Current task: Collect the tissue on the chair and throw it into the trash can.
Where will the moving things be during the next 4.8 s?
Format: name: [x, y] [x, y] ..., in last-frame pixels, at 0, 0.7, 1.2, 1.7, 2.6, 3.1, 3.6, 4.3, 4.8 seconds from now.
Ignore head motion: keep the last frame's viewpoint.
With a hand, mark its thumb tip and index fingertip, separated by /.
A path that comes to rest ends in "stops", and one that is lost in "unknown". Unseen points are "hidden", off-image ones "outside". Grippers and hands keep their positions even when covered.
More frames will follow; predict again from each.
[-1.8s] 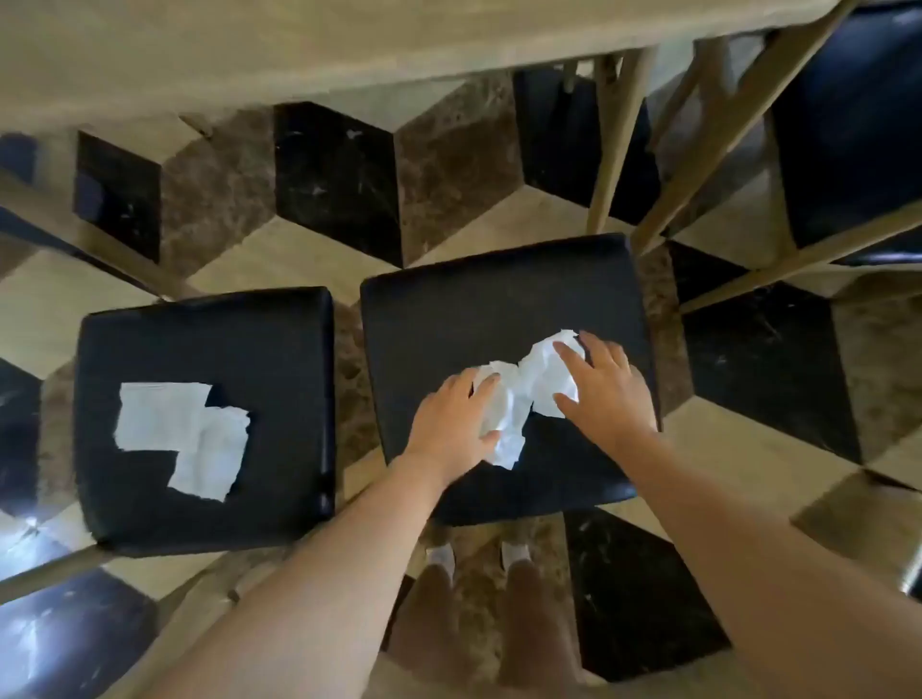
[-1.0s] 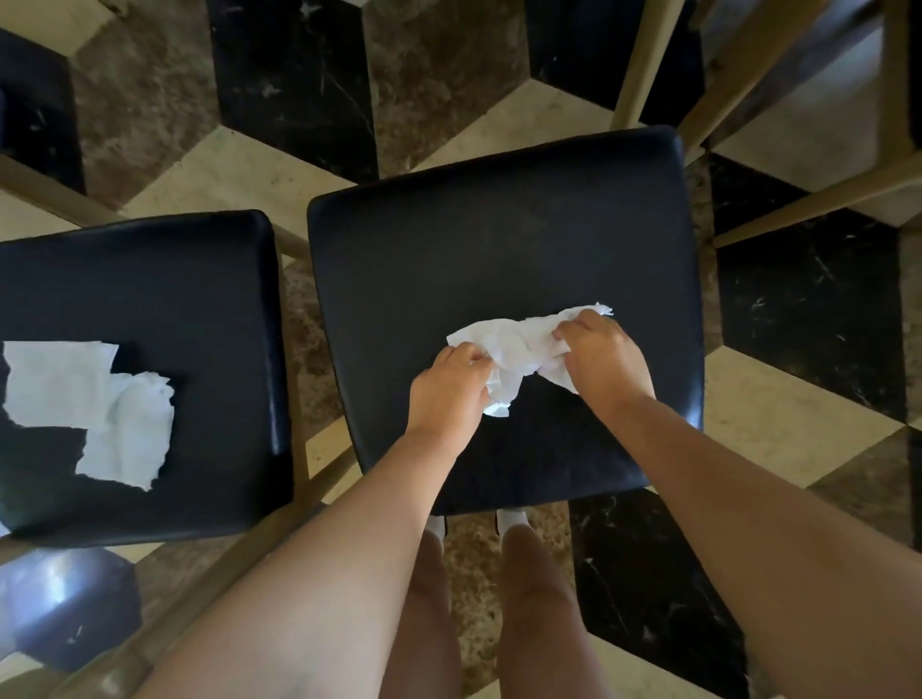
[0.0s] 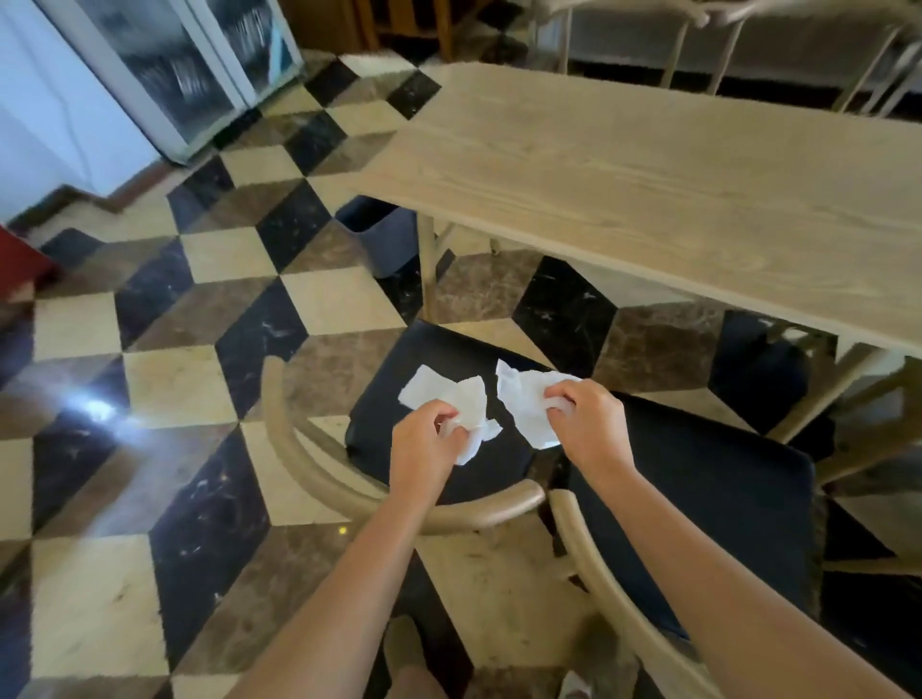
crumpled white tissue: [464, 414] [360, 366] [365, 328] [395, 356] [384, 378] [382, 360] [268, 295] [158, 260] [197, 192]
crumpled white tissue: [532, 402] [367, 319] [363, 299] hidden hidden hidden hidden hidden hidden
overlapping white tissue sheets: [425, 388] [425, 388] [425, 388] [425, 388] [446, 411] [427, 359] [305, 281] [155, 238] [189, 155]
left hand: [460, 422]/[456, 408] [341, 366]/[342, 362] [351, 309]/[357, 312] [389, 345]/[391, 349] [377, 366]/[373, 361] [370, 346]/[366, 340] [245, 275]/[236, 273] [105, 236]/[107, 240] [146, 165]/[155, 171]
right hand: [557, 400]/[546, 386] [380, 334]/[370, 322] [377, 309]/[370, 302] [389, 349]/[392, 335] [457, 460]/[449, 430] [438, 353]/[443, 348] [308, 264]/[317, 259] [154, 225]/[167, 222] [191, 143]/[196, 143]

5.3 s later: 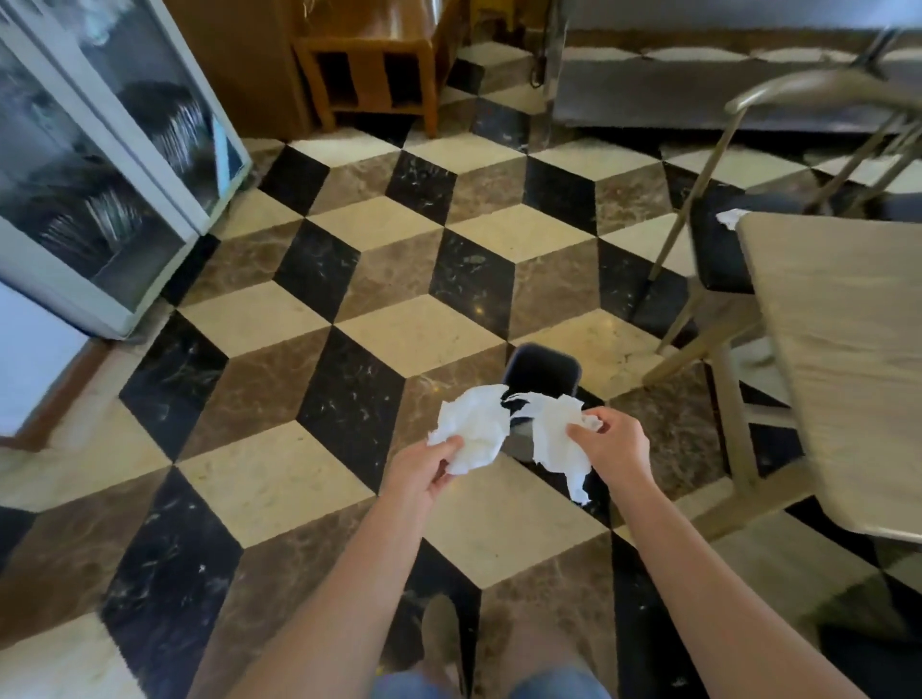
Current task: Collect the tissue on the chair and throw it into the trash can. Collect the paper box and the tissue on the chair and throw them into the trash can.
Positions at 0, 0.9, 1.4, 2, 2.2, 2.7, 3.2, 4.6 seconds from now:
crumpled white tissue: [473, 427] [511, 398] [516, 418] [525, 412] [525, 412] [525, 412] [525, 412] hidden
overlapping white tissue sheets: [558, 437] [551, 372] [538, 401] [528, 395] [528, 395] [528, 395] hidden hidden
left hand: [464, 441]/[455, 443] [511, 378]/[509, 373] [518, 391]/[509, 391] [521, 291]/[518, 286] [513, 238]/[509, 218] [461, 152]/[456, 132] [447, 83]/[448, 70] outside
right hand: [571, 422]/[578, 416] [552, 372]/[555, 374] [540, 395]/[547, 394] [542, 301]/[550, 295] [536, 237]/[547, 223] [481, 152]/[493, 136] [461, 88]/[478, 77] outside

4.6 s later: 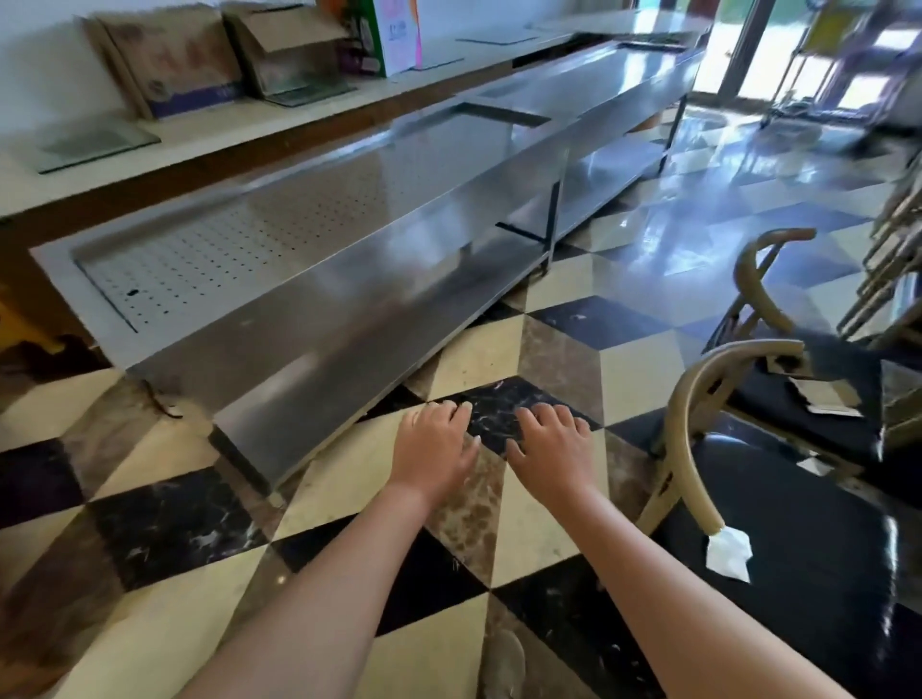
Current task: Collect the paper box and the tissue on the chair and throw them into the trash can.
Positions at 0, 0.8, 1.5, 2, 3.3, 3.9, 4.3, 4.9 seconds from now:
brown cardboard piece with hole: [788, 365] [788, 365] [788, 365] [788, 365] [788, 365] [787, 361] [822, 327] [904, 243]
flattened brown paper box: [827, 395] [827, 395] [827, 395] [827, 395] [827, 395] [821, 394] [854, 357] [896, 255]
left hand: [477, 434]/[465, 405] [556, 218]/[553, 211] [678, 173]/[680, 169] [783, 181]/[793, 180] [799, 347]/[822, 356] [795, 354]/[810, 360] [824, 315]/[825, 321] [891, 243]/[895, 244]
right hand: [506, 437]/[518, 407] [573, 231]/[584, 224] [693, 180]/[706, 179] [788, 195]/[802, 199] [820, 385]/[843, 401] [817, 398]/[843, 412] [861, 362]/[870, 370] [896, 260]/[905, 268]

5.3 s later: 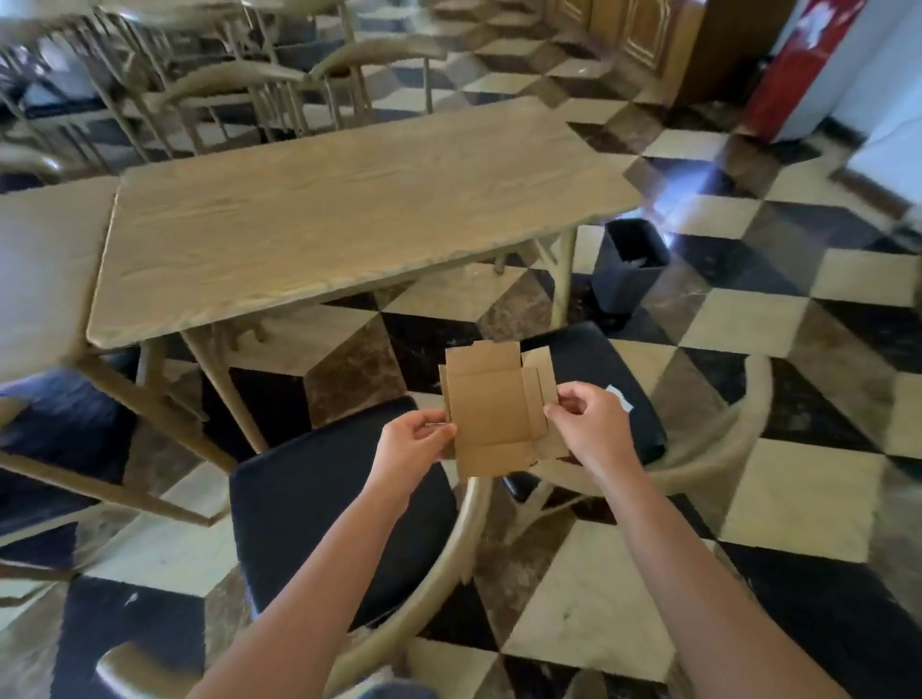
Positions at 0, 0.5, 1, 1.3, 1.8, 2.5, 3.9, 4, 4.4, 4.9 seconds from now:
brown cardboard piece with hole: [445, 404] [622, 373] [573, 380] [553, 383] [530, 386] [558, 342] [833, 199] [819, 184] [750, 152] [664, 180]
flattened brown paper box: [494, 408] [652, 387] [634, 319] [596, 338] [557, 399] [588, 358] [852, 224] [839, 208] [771, 170] [682, 192]
small folded white tissue: [619, 398] [619, 398] [619, 398] [619, 398] [601, 407] [619, 351] [877, 214] [863, 197] [797, 162] [692, 186]
left hand: [453, 423]/[458, 414] [619, 397]/[620, 389] [612, 326]/[612, 320] [582, 343]/[581, 338] [547, 405]/[540, 404] [576, 365]/[570, 361] [838, 222]/[823, 223] [824, 206]/[815, 206] [760, 168]/[747, 174] [675, 191]/[667, 196]
right hand: [547, 401]/[546, 393] [700, 379]/[696, 369] [666, 310]/[663, 307] [618, 329]/[616, 327] [604, 409]/[596, 391] [631, 348]/[623, 338] [893, 208]/[889, 201] [878, 190]/[875, 186] [808, 154]/[803, 151] [699, 181]/[696, 180]

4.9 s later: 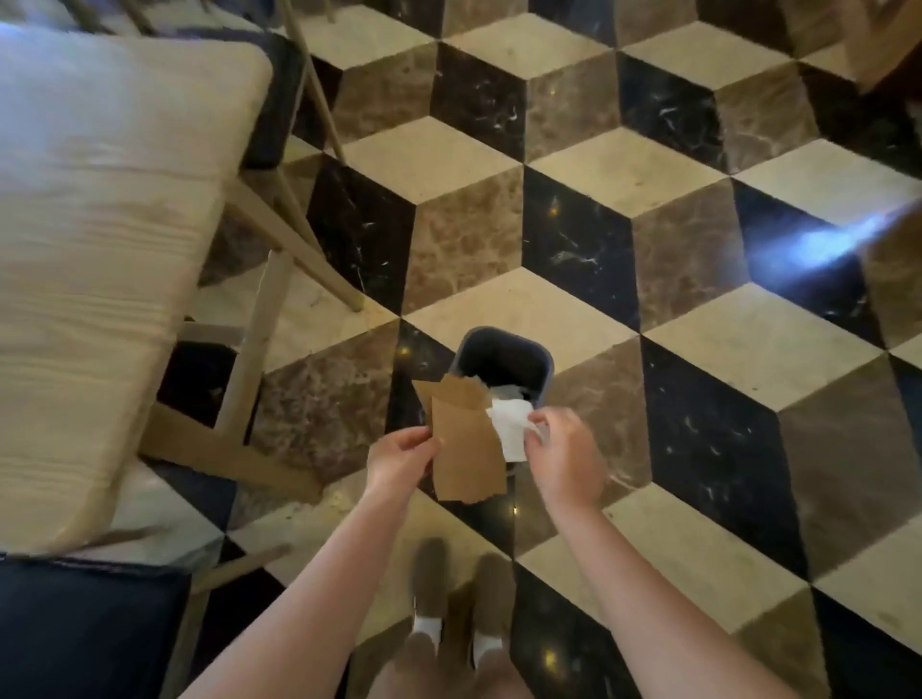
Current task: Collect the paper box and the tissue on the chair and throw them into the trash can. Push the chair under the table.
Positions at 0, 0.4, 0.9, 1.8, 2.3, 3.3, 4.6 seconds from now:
brown cardboard piece with hole: [425, 398] [448, 395] hidden hidden hidden hidden hidden
flattened brown paper box: [467, 440] [475, 417] [474, 419] hidden hidden hidden hidden
small folded white tissue: [511, 428] [497, 401] [490, 397] hidden hidden hidden hidden
left hand: [438, 437]/[433, 427] [461, 418]/[458, 413] [457, 416]/[458, 413] outside unknown
right hand: [530, 429]/[531, 418] [507, 400]/[508, 393] [499, 414]/[502, 399] outside unknown

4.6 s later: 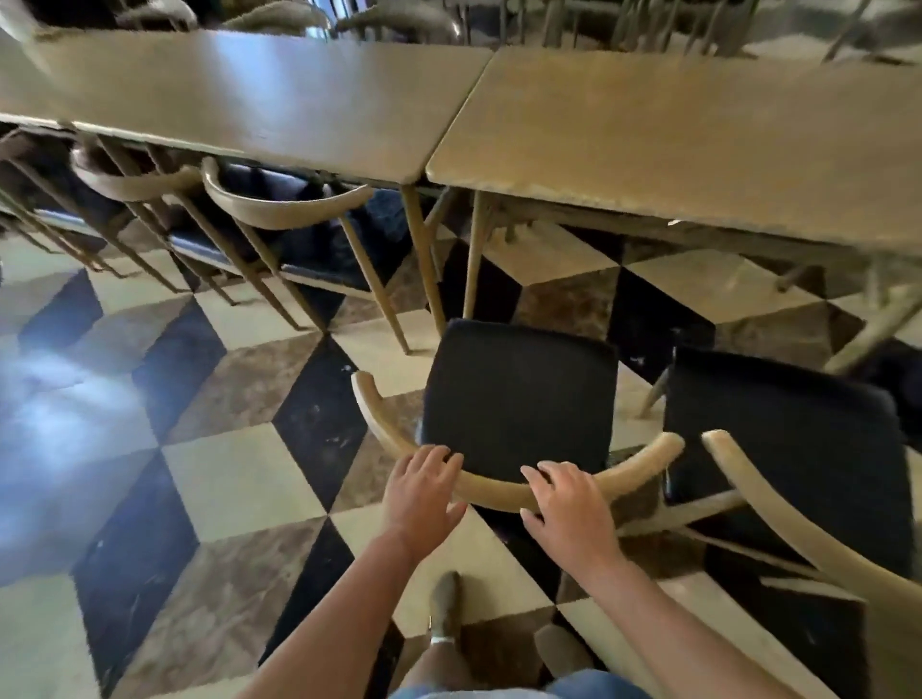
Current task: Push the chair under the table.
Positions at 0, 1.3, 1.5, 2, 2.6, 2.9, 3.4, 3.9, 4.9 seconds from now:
wooden chair with black seat: [519, 408] [523, 377] [531, 359] [546, 313] [549, 281] stops
left hand: [470, 493]/[465, 445] [455, 404]/[463, 386] [455, 384]/[464, 366] [498, 311]/[502, 297] [510, 248]/[513, 237] [503, 241]/[507, 232] [506, 244]/[512, 224] [623, 269]/[617, 263] outside
right hand: [522, 525]/[528, 482] [518, 442]/[529, 416] [529, 407]/[539, 384] [566, 335]/[569, 312] [568, 273]/[572, 254] [560, 262]/[565, 245] [558, 272]/[569, 245] [660, 299]/[675, 285] outside

